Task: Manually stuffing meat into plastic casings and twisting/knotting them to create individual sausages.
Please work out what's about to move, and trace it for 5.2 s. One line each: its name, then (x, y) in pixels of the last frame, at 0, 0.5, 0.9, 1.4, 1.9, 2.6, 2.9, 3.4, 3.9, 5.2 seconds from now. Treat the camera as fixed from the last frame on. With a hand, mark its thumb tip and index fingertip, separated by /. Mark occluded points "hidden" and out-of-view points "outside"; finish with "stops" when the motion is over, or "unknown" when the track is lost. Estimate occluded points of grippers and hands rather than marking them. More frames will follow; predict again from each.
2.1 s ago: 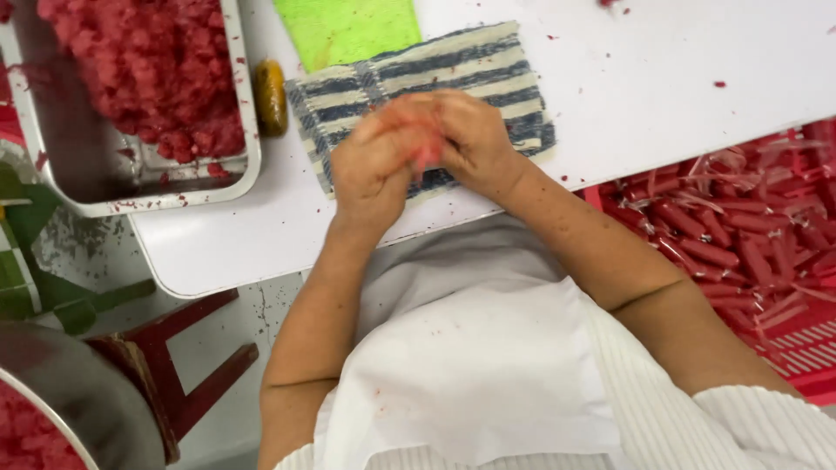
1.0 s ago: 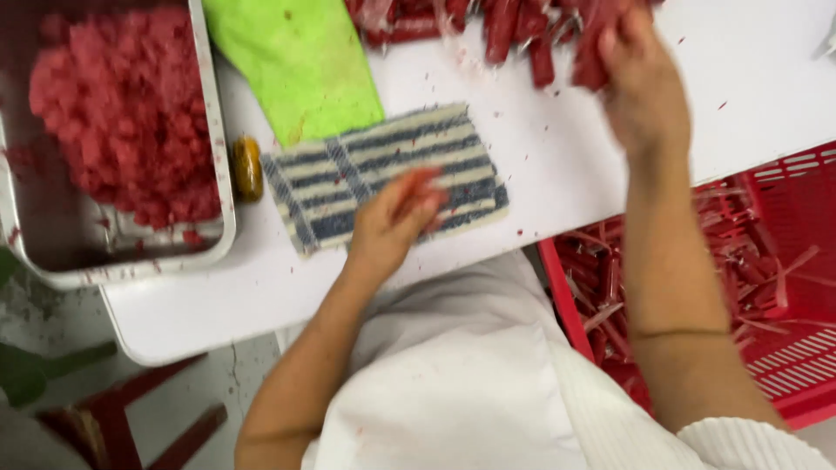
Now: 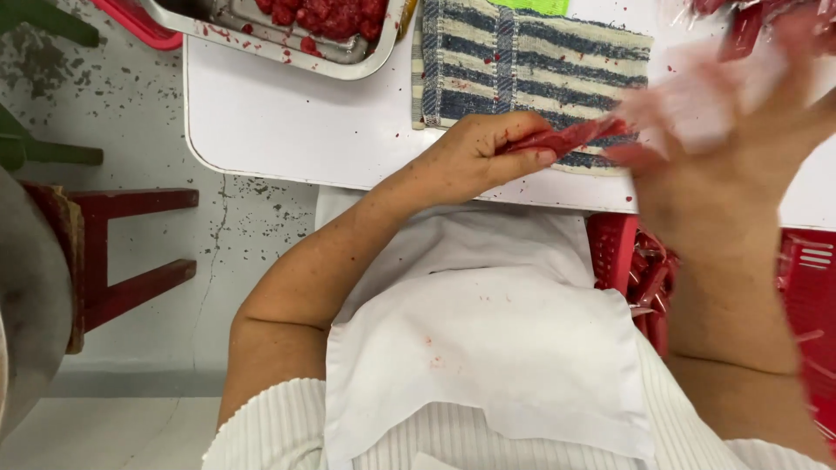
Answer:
red sausage in plastic casing: (555, 140) (502, 147) (453, 195) (411, 220) (412, 157) (605, 158) (604, 129) (548, 115) (538, 245) (550, 142)
left hand: (550, 155)/(550, 161) (515, 186)/(522, 124) (462, 227)/(427, 219) (390, 236)/(372, 243) (424, 121)/(443, 141) (643, 164)/(644, 158) (528, 60)/outside (516, 206)/(519, 211) (535, 195)/(525, 199) (579, 157)/(551, 127)
right hand: (612, 126)/(627, 99) (538, 95)/(546, 135) (535, 168)/(532, 122) (587, 47)/(603, 79) (443, 79)/(394, 48) (597, 148)/(551, 156) (608, 116)/(587, 132) (532, 170)/(525, 163) (580, 240)/(573, 242) (565, 144)/(551, 131)

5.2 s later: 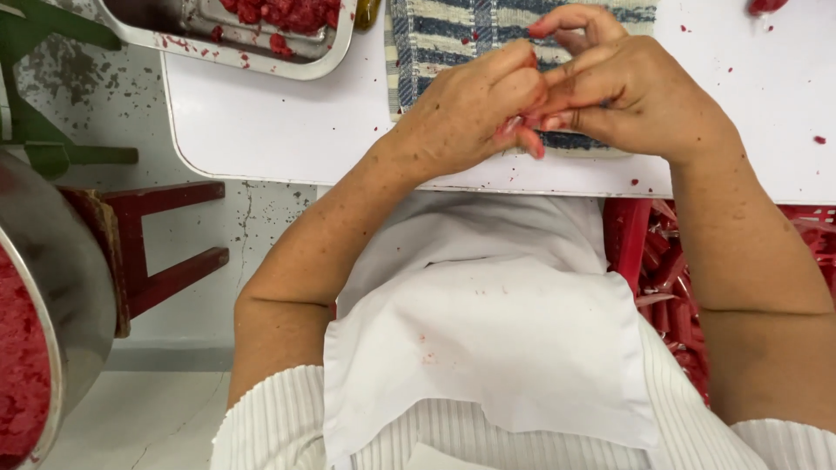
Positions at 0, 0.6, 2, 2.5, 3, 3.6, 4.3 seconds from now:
red sausage in plastic casing: (525, 124) (501, 138) hidden hidden hidden hidden hidden
red sausage in plastic casing: hidden hidden hidden (562, 46) (495, 119) (442, 157) (335, 182)
left hand: (557, 139)/(522, 108) (516, 117)/(523, 116) (529, 69)/(539, 47) (568, 74)/outside (507, 134)/(482, 139) (453, 185)/(423, 187) (352, 180)/(360, 186)
right hand: (543, 124)/(527, 111) (502, 121)/(507, 84) unknown

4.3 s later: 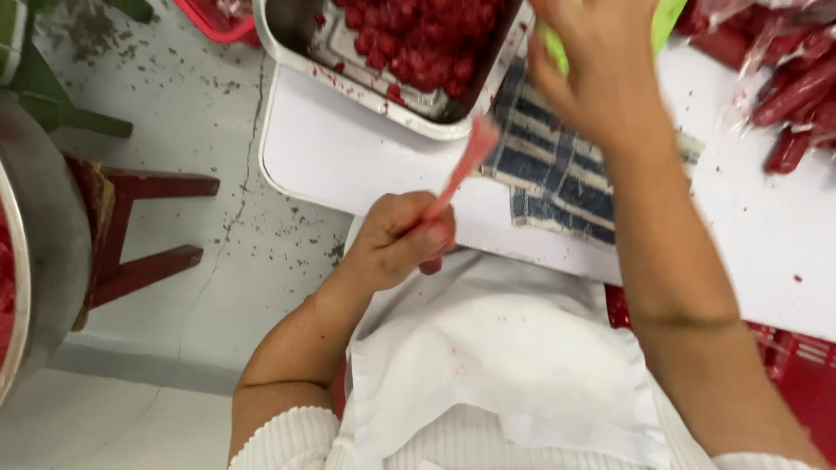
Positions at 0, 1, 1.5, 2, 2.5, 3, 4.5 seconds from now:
red sausage in plastic casing: (434, 228) (657, 207) (671, 214) (604, 184) (576, 272) (615, 163) (651, 294)
left hand: (454, 231)/(455, 237) (719, 211)/(731, 199) (766, 187)/(735, 196) (562, 209)/(575, 248) (586, 243)/(592, 240) (618, 201)/(608, 223) (679, 242)/(673, 242)

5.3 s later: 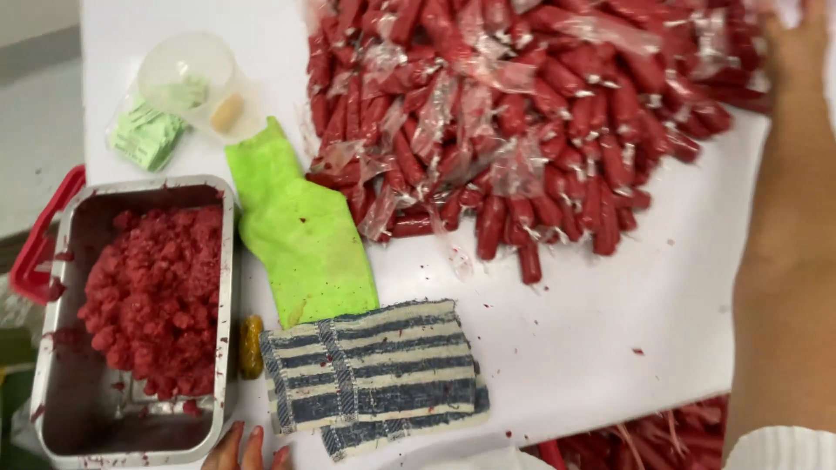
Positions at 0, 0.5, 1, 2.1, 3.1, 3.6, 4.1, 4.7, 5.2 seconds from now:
red sausage in plastic casing: hidden hidden hidden hidden hidden (334, 412) outside outside outside
pile of untied red sausages: (522, 111) (509, 136) (484, 184) (442, 149) (348, 453) stops
left hand: (286, 445)/(256, 427) (285, 430)/(268, 410) (278, 442)/(266, 423) (261, 432)/(257, 415) (257, 456)/(257, 440) outside/(229, 449) outside outside outside

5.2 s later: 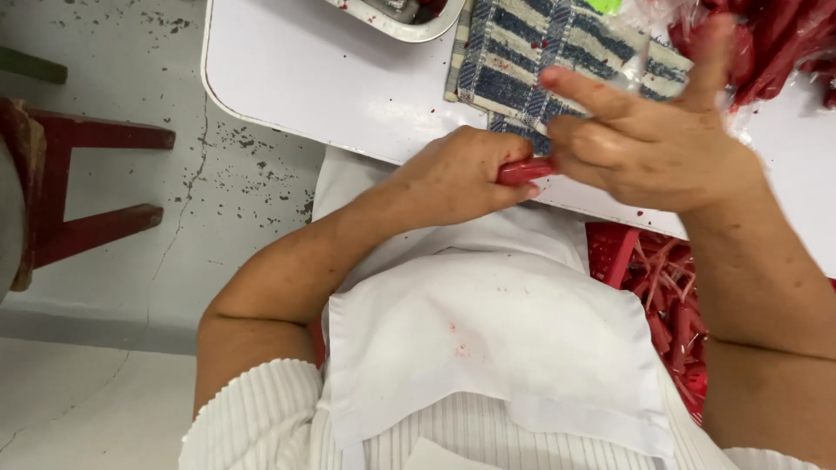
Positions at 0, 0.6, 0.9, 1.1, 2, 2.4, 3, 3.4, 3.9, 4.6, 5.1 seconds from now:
red sausage in plastic casing: (522, 171) (465, 194) (358, 202) (415, 151) (578, 136) (624, 130) (612, 134) (645, 132) (539, 139) (556, 102) (579, 136)
left hand: (533, 190)/(499, 184) (479, 203)/(440, 208) (391, 233)/(380, 217) (444, 177)/(432, 181) (678, 87)/(687, 79) (691, 63)/(676, 80) unknown
right hand: (552, 160)/(568, 116) (589, 135)/(594, 126) outside unknown

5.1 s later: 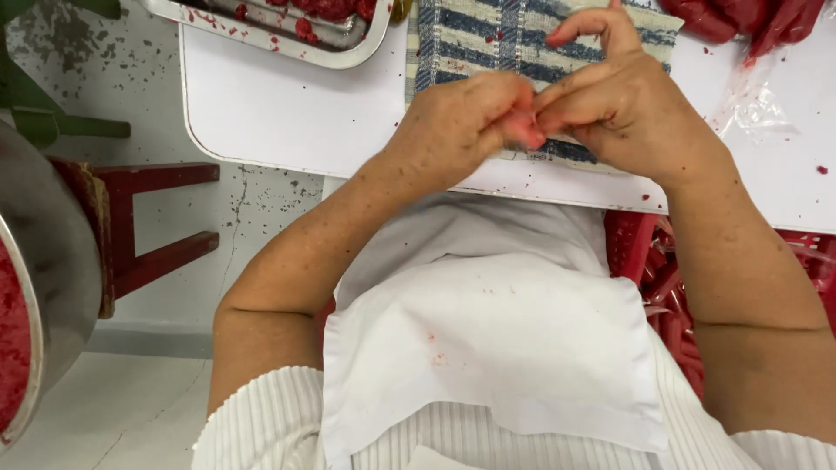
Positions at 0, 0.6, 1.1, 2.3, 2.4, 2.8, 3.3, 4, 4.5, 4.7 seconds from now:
red sausage in plastic casing: (525, 128) (546, 89) (589, 173) hidden hidden hidden hidden hidden hidden hidden
red sausage in plastic casing: hidden hidden hidden (541, 105) (548, 123) (512, 144) (466, 148) (368, 190) (518, 149) (539, 158)
left hand: (533, 142)/(527, 124) (556, 116)/(544, 70) (602, 110)/(597, 124) (549, 124)/(515, 125) (547, 138)/(520, 140) (534, 164)/(493, 163) (465, 174)/(433, 174) (385, 162)/(379, 196) (524, 155)/(550, 145) (555, 124)/(552, 149)
right hand: (537, 121)/(532, 137) (563, 84)/(599, 55) (593, 180)/(563, 178) (716, 111)/(784, 66) (625, 128)/(624, 65) (550, 104)/(555, 133) (479, 113)/(510, 127) (405, 86)/(374, 75) (511, 134)/(511, 148) (557, 150)/(528, 170)

